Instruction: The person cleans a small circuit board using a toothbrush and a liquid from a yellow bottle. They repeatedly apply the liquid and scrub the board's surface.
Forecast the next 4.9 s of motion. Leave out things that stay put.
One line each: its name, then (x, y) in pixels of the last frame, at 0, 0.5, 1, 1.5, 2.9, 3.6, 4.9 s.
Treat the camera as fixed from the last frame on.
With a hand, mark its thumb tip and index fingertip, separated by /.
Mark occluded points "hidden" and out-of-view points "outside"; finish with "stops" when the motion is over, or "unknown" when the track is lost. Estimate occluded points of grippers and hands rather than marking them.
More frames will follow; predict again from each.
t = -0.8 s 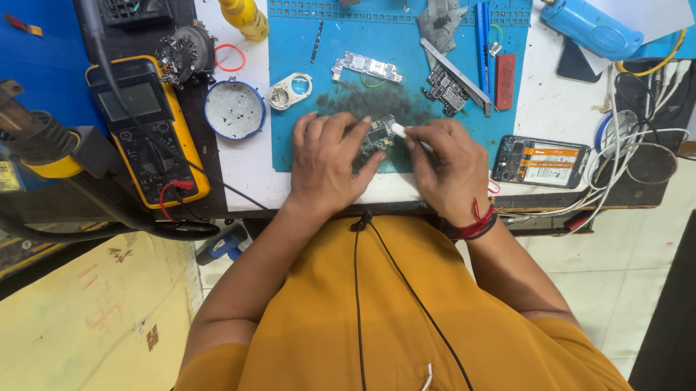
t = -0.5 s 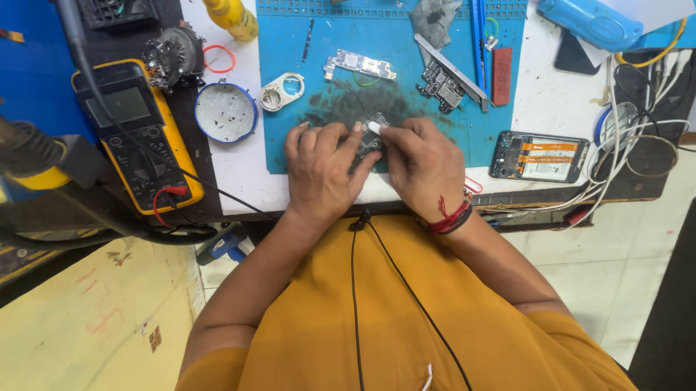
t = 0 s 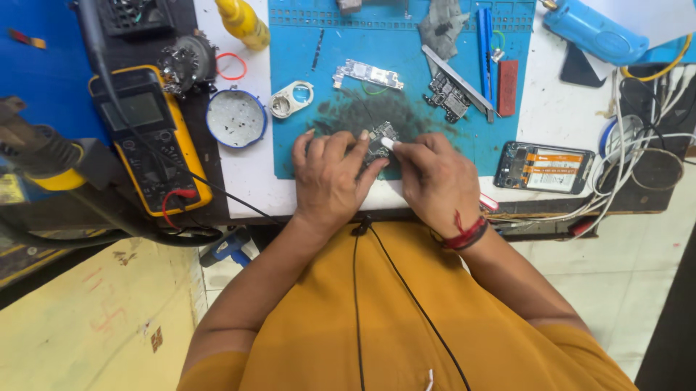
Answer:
white toothbrush: (396, 148) (396, 136) (379, 188) (391, 176) (403, 167) (404, 168) (405, 133)
yellow squeeze bottle: (244, 23) (244, 23) (244, 23) (244, 23) (313, 93) (310, 94) (248, 16)
left hand: (382, 163)/(366, 135) (386, 167)/(362, 132) (368, 179)/(359, 177) (304, 132)/(318, 130) (308, 92)/(314, 81) (300, 91)/(307, 86) (376, 163)/(358, 97)
right hand: (397, 150)/(392, 139) (404, 144)/(404, 135) (379, 196)/(369, 183) (393, 182)/(390, 166) (406, 185)/(391, 153) (406, 185)/(391, 154) (420, 160)/(412, 138)

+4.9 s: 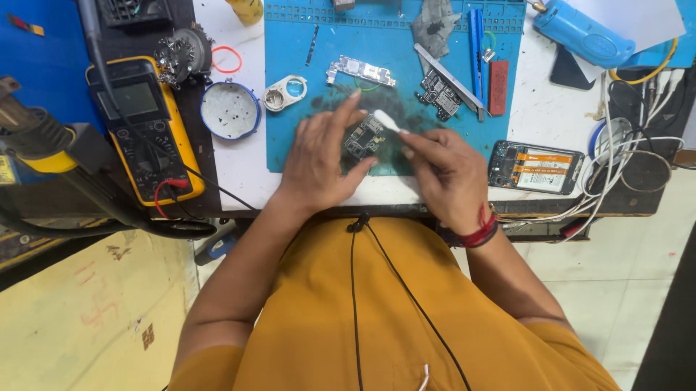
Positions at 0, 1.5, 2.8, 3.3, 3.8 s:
white toothbrush: (398, 129) (393, 143) (402, 138) (372, 136) (381, 152)
right hand: (412, 156)/(404, 134) (409, 164)/(394, 142) (417, 153)/(408, 139) (392, 156)/(376, 136) (394, 165)/(378, 146)

